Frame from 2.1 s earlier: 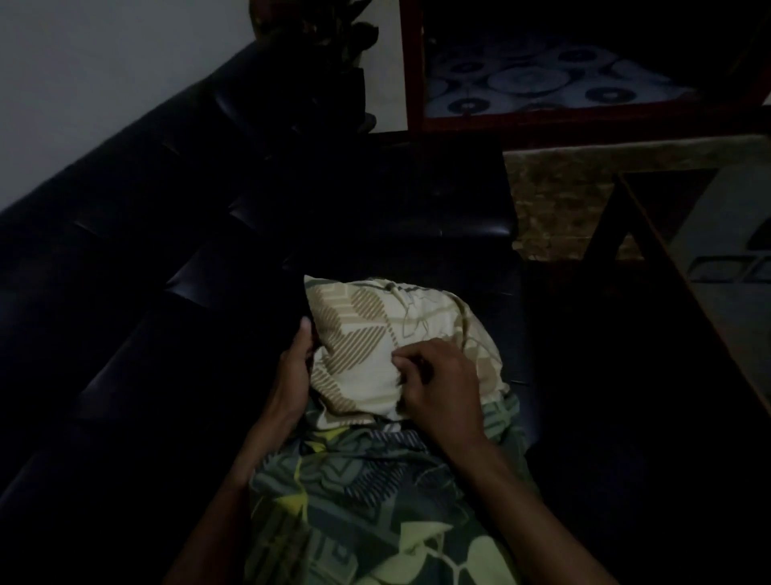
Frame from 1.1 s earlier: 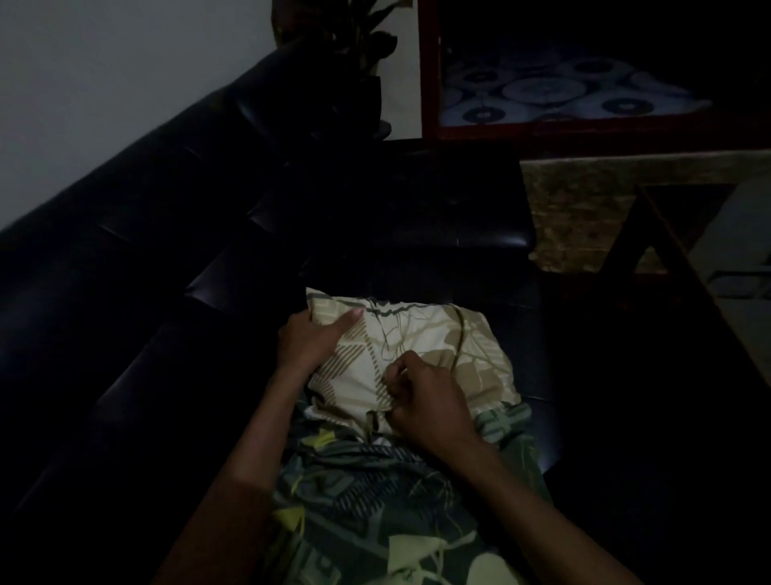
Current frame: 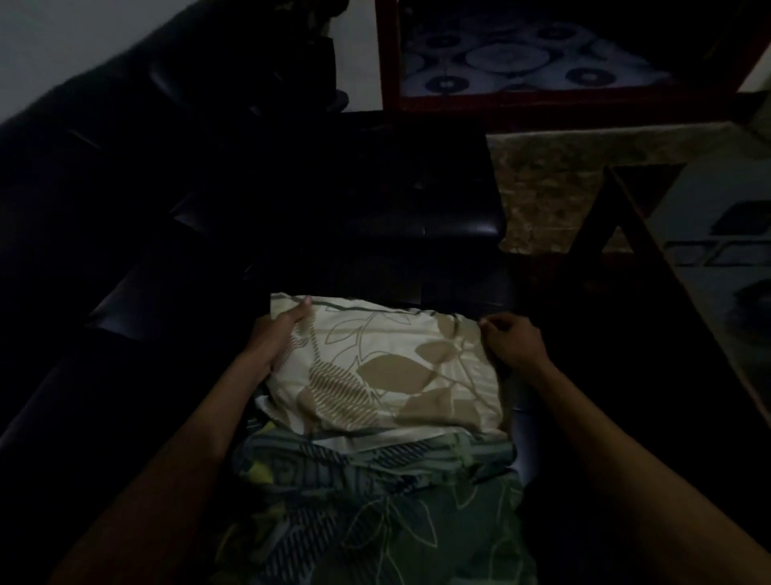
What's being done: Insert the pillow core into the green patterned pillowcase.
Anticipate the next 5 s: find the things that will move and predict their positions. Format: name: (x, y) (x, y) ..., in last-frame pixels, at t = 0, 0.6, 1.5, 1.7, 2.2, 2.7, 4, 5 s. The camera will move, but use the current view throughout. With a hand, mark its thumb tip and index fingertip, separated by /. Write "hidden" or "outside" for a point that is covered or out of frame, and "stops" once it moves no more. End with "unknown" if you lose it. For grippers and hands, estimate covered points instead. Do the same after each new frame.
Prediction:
green leaf-patterned pillowcase: (379, 446) (384, 464) (424, 427) (410, 436) (396, 452) (458, 358) (592, 302) (557, 337)
left hand: (313, 292)/(299, 317) (315, 318)/(268, 311) (329, 370)/(302, 409) (321, 385)/(314, 404) (298, 457)/(301, 461) (376, 388)/(380, 369) (604, 390)/(596, 374) (524, 476)/(522, 464)
right hand: (481, 321)/(480, 327) (491, 336)/(504, 334) (501, 363)/(523, 343) (459, 359)/(473, 335) (407, 438)/(400, 423) (391, 421)/(402, 394) (702, 447)/(743, 436) (689, 430)/(726, 473)

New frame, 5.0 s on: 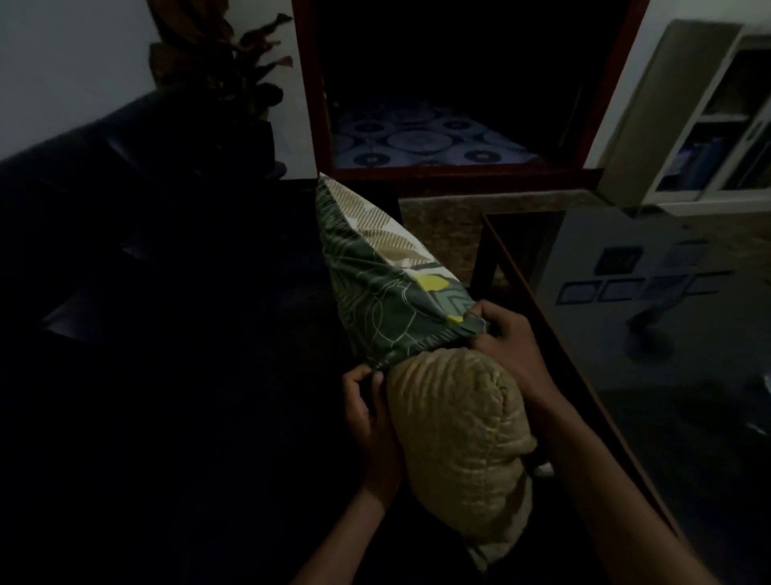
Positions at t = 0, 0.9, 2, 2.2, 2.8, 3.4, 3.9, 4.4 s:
green leaf-patterned pillowcase: (385, 283) (334, 292) (349, 309) (345, 302) (336, 307) (319, 281) (324, 301) (316, 312)
beige pillow core: (460, 440) (348, 423) (358, 432) (355, 430) (340, 432) (322, 400) (322, 432) (335, 444)
left hand: (377, 376)/(379, 373) (331, 336)/(330, 338) (317, 345)/(314, 330) (319, 339)/(323, 330) (246, 368)/(256, 336) (248, 316)/(264, 297) (262, 346)/(268, 330) (243, 430)/(242, 415)
right hand: (467, 334)/(464, 338) (378, 360)/(384, 338) (418, 383)/(426, 373) (399, 365)/(409, 347) (362, 353)/(365, 339) (374, 329)/(374, 314) (330, 347)/(333, 329) (342, 356)/(341, 341)

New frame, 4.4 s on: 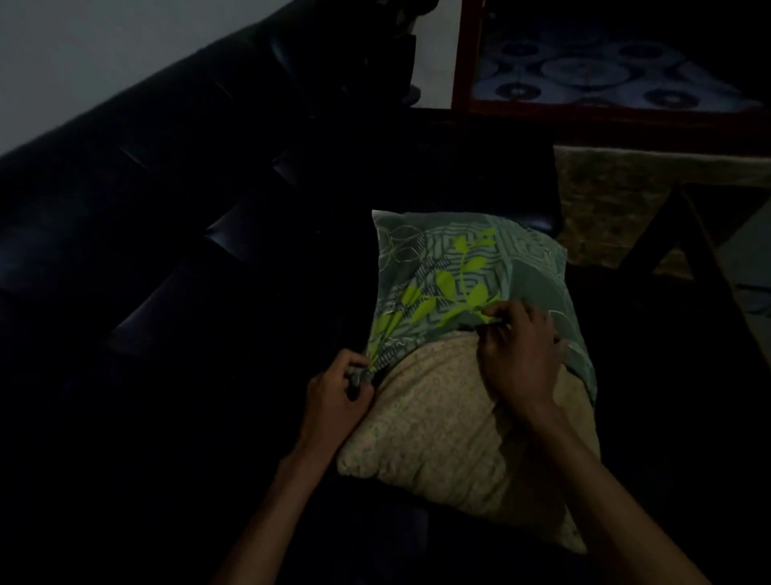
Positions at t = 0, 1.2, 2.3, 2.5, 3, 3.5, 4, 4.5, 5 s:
green leaf-patterned pillowcase: (467, 275) (477, 293) (480, 269) (494, 241) (479, 256) (473, 286) (484, 259) (505, 246) (491, 271)
beige pillow core: (464, 428) (466, 436) (463, 382) (449, 341) (445, 359) (453, 410) (458, 355) (460, 316) (472, 362)
left hand: (369, 383)/(371, 368) (376, 337)/(380, 329) (448, 331)/(454, 312) (439, 266)/(448, 250) (452, 295)/(456, 286) (486, 475)/(439, 353) (436, 355)/(453, 290) (447, 310)/(476, 271) (547, 385)/(546, 322)
right hand: (485, 332)/(488, 315) (568, 372)/(588, 332) (585, 371)/(578, 374) (563, 356)/(558, 365) (522, 421)/(554, 391) (529, 439)/(535, 437) (499, 461)/(513, 434) (504, 495)/(523, 489) (536, 456)/(541, 450)

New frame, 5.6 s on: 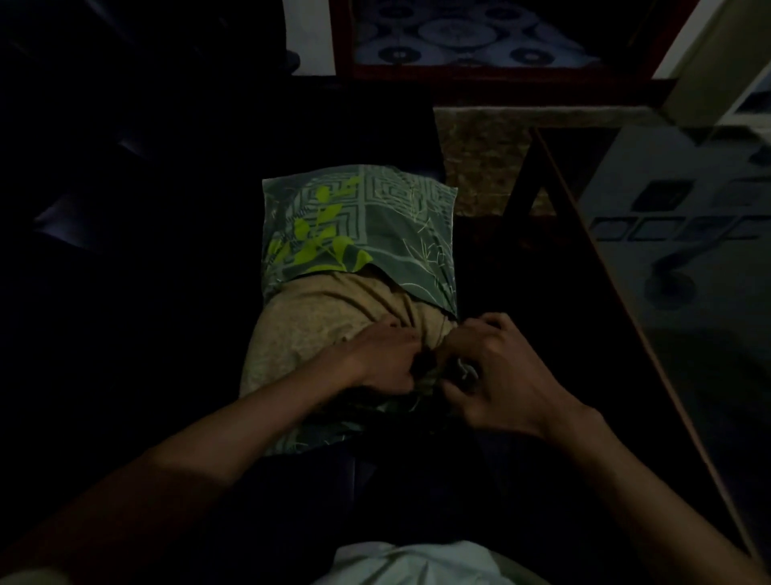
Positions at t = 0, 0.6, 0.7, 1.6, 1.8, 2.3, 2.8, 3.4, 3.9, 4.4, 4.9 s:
green leaf-patterned pillowcase: (361, 235) (352, 244) (349, 247) (348, 244) (348, 244) (349, 276) (343, 293) (351, 297) (342, 292) (366, 306) (377, 311)
beige pillow core: (337, 320) (342, 338) (354, 341) (360, 334) (380, 319) (445, 334) (480, 340) (474, 323) (439, 288) (380, 305) hidden
left hand: (410, 374)/(405, 372) (398, 356)/(416, 327) (375, 362)/(375, 317) (321, 369)/(320, 305) (366, 341)/(351, 293) (433, 378)/(414, 387) (511, 390)/(525, 343) (505, 384)/(513, 340) (427, 383)/(453, 332) (402, 332)/(393, 360) (368, 328)/(346, 353)
right hand: (442, 386)/(442, 375) (394, 402)/(399, 397) (395, 417)/(399, 404) (350, 471)/(342, 430) (401, 405)/(372, 380) (464, 338)/(454, 317) (568, 414)/(551, 383) (550, 438)/(540, 416) (470, 310)/(483, 305) (422, 268)/(433, 263) (418, 282)/(413, 282)

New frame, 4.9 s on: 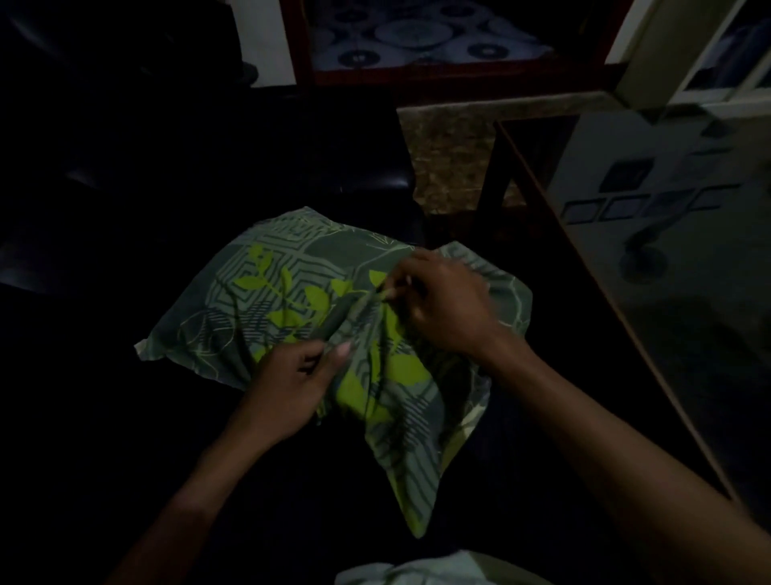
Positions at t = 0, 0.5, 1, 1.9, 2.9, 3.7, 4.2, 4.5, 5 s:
green leaf-patterned pillowcase: (355, 326) (349, 341) (350, 338) (312, 330) (309, 336) (327, 311) (327, 299) (322, 297) (325, 336)
beige pillow core: hidden hidden hidden (354, 322) hidden (323, 329) (366, 350) (349, 338) hidden
left hand: (346, 345)/(328, 371) (304, 347)/(298, 367) (292, 353)/(273, 351) (257, 378)/(221, 360) (288, 288)/(285, 300) (378, 334)/(358, 370) (362, 359)/(367, 331) (339, 342)/(355, 331) (328, 301)/(331, 330)
right hand: (394, 292)/(389, 292) (393, 326)/(399, 315) (411, 289)/(429, 266) (373, 349)/(390, 338) (351, 299)/(367, 296) (393, 391)/(391, 363) (423, 438)/(423, 400) (406, 368)/(410, 351) (393, 351)/(435, 329)

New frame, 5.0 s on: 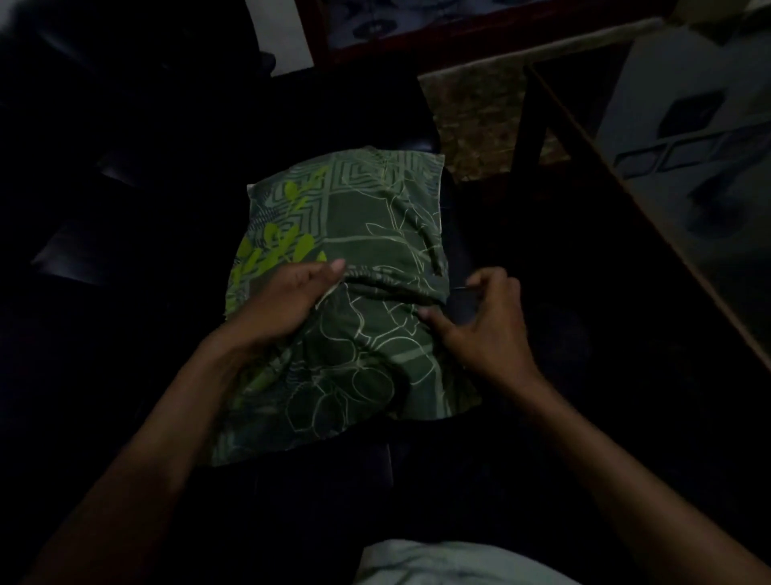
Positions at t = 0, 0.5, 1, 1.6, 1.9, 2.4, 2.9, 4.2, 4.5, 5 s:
green leaf-patterned pillowcase: (347, 302) (341, 311) (328, 322) (335, 323) (335, 328) (326, 315) (328, 313) (336, 320) stops
beige pillow core: hidden hidden hidden hidden hidden hidden hidden hidden (275, 323) (299, 309)
left hand: (346, 263)/(353, 295) (315, 268)/(303, 254) (335, 408)/(339, 409) (343, 407)/(343, 413) (294, 426)/(309, 421) (360, 410)/(341, 400) (360, 371)/(359, 385) (419, 362)/(403, 352) (404, 334)/(396, 344) (411, 275)/(406, 285)
right hand: (420, 314)/(465, 287) (431, 357)/(444, 372) (429, 335)/(434, 358) (428, 316)/(433, 337) (433, 314)/(441, 332) (409, 290)/(423, 309) (428, 314)/(435, 327) (458, 413)/(466, 411) (456, 399)/(465, 400) (453, 382)/(464, 381)

